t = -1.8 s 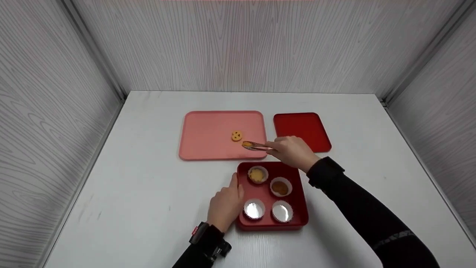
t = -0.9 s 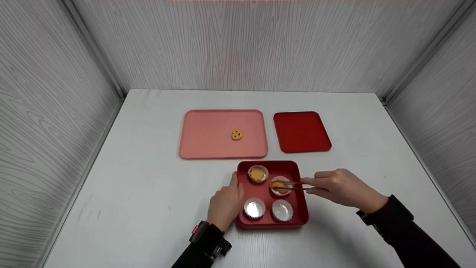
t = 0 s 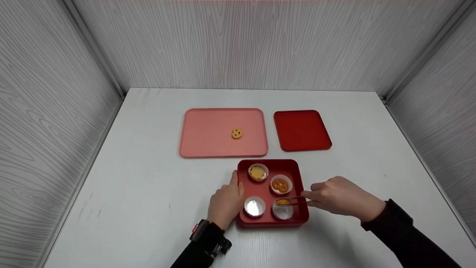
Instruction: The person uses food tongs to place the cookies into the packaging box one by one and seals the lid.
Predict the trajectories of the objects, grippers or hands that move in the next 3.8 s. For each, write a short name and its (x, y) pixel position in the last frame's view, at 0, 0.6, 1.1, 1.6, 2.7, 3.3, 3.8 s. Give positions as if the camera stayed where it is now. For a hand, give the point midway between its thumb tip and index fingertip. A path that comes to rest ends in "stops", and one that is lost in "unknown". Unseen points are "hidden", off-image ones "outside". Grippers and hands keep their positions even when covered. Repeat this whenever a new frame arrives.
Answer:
metal food tongs: (298, 200) (297, 198) (299, 198) (301, 197) (297, 178) (288, 163) (279, 147)
right hand: (303, 199) (303, 197) (305, 196) (308, 196) (300, 178) (291, 164) (279, 148)

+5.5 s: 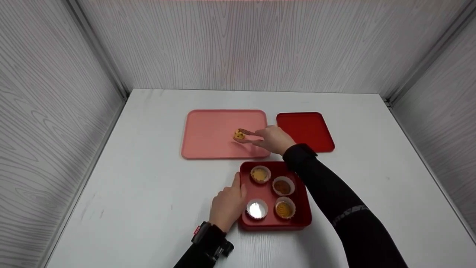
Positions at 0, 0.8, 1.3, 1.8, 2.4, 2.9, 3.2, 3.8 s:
metal food tongs: (254, 138) (254, 134) (256, 136) (266, 136) (274, 147) (281, 160) (284, 174) (278, 203)
chocolate chip cookie: (239, 135) (244, 132) (247, 133) (255, 133) (260, 142) (264, 156) (265, 171) (261, 203)
right hand: (250, 138) (254, 135) (259, 135) (267, 136) (278, 148) (285, 161) (288, 173) (284, 197)

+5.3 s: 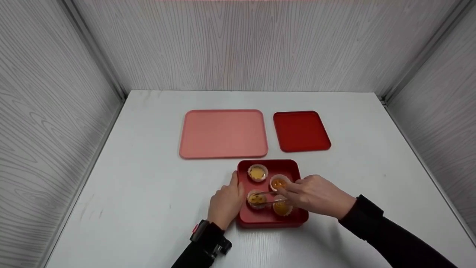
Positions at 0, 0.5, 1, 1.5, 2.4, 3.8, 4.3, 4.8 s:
metal food tongs: (273, 198) (280, 193) (307, 171) (316, 164) (316, 175) (310, 186) (312, 191) (312, 191)
right hand: (281, 193) (287, 189) (311, 170) (320, 164) (317, 175) (306, 182) (311, 174) (319, 154)

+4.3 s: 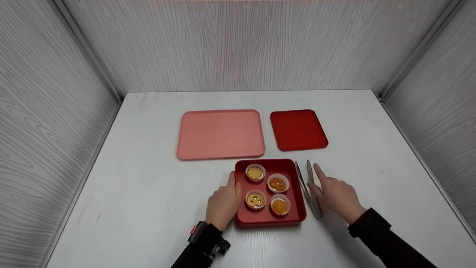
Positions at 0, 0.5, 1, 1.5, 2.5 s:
right hand: (308, 173) (316, 152) (312, 148) (308, 149) (313, 147)

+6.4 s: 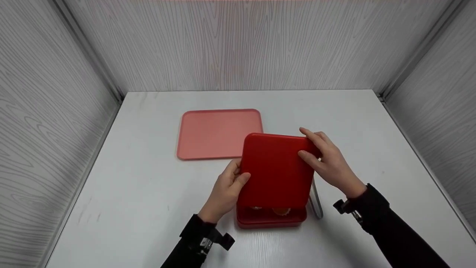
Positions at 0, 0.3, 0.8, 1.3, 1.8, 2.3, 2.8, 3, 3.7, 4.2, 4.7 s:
red square box lid: (277, 170) (277, 171) (273, 172) (272, 179) (271, 186) (270, 187) (269, 188) stops
left hand: (248, 163) (247, 164) (243, 163) (240, 162) (238, 168) (236, 172) (236, 172) (235, 172) (235, 173) (235, 174) (241, 168)
right hand: (296, 138) (299, 140) (297, 147) (293, 160) (291, 167) (290, 167) (289, 168) (288, 168) (287, 170) (288, 175) (285, 174)

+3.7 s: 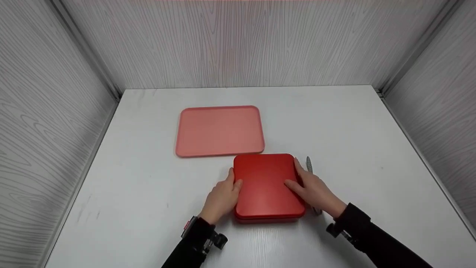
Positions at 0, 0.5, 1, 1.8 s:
left hand: (234, 170) (234, 171) (240, 165) (259, 181)
right hand: (286, 166) (287, 172) (284, 171) (270, 182)

